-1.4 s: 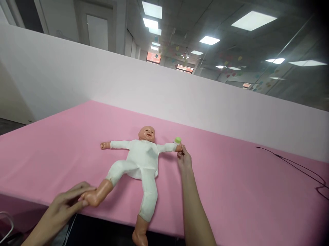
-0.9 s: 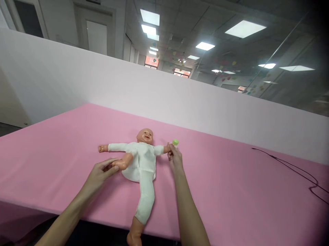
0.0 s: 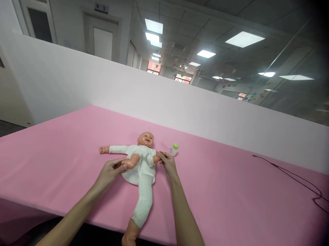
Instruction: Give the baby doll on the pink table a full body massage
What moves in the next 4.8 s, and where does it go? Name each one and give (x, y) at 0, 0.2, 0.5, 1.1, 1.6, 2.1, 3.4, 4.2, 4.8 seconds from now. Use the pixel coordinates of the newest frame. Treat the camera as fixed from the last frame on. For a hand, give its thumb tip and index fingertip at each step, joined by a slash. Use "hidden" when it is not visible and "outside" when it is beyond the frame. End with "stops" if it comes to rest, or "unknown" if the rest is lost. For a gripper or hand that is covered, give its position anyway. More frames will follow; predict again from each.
left hand: (129, 164)/(131, 160) (103, 190)/(107, 184) (91, 217)/(97, 213) (119, 175)/(122, 169) (94, 207)/(101, 198) (122, 170)/(124, 164) (110, 180)/(112, 173) (132, 165)/(134, 161) (91, 231)/(97, 221)
right hand: (160, 151)/(160, 156) (177, 151)/(177, 155) (178, 151)/(179, 154) (168, 150)/(167, 152) (174, 149)/(173, 151) (163, 150)/(162, 153) (172, 150)/(170, 154) (157, 153)/(156, 158) (178, 160)/(176, 164)

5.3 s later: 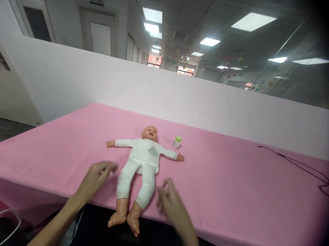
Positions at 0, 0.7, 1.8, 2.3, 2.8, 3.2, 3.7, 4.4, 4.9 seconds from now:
left hand: (115, 164)/(119, 168) (119, 145)/(116, 146) (130, 132)/(130, 133) (147, 145)/(148, 143) (123, 132)/(126, 137) (142, 139)/(139, 140) (129, 132)/(129, 137) (145, 144)/(143, 145) (127, 131)/(127, 136)
right hand: (162, 182)/(160, 187) (161, 220)/(166, 210) (175, 219)/(173, 205) (151, 167)/(151, 161) (169, 218)/(166, 205) (162, 173)/(161, 165) (165, 217)/(162, 201) (154, 162)/(154, 155) (159, 229)/(158, 206)

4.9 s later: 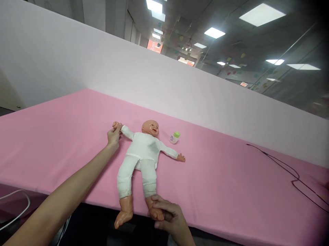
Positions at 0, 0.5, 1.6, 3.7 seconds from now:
left hand: (124, 124)/(123, 128) (142, 136)/(138, 139) (127, 125)/(126, 130) (122, 127)/(116, 118)
right hand: (156, 229)/(155, 206) (145, 169)/(146, 159) (158, 212)/(155, 194) unknown

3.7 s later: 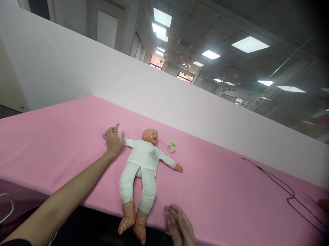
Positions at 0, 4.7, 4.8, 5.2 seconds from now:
left hand: (123, 133)/(118, 125) (134, 142)/(134, 147) (137, 143)/(137, 145) (149, 160)/(145, 145)

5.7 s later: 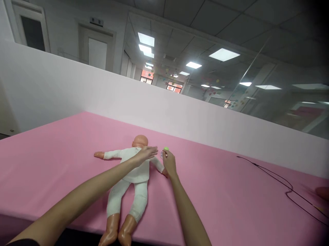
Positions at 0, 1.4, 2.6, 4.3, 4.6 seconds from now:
left hand: (156, 147)/(158, 148) (139, 145)/(149, 144) (134, 154)/(134, 158) (136, 163)/(134, 169) (135, 166)/(132, 169)
right hand: (165, 151)/(161, 151) (129, 151)/(136, 140) (144, 156)/(141, 159) (138, 166)/(133, 169) (138, 168)/(136, 168)

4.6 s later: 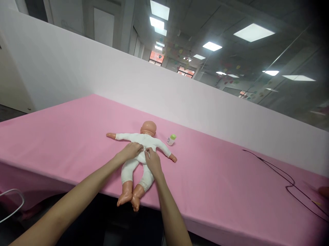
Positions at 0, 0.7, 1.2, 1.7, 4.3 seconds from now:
left hand: (145, 149)/(141, 151) (143, 154)/(143, 153) (139, 159)/(139, 164) (143, 137)/(145, 137) (144, 150)/(143, 154)
right hand: (147, 151)/(145, 150) (147, 154)/(145, 155) (145, 160)/(142, 161) (151, 139)/(149, 138) unknown

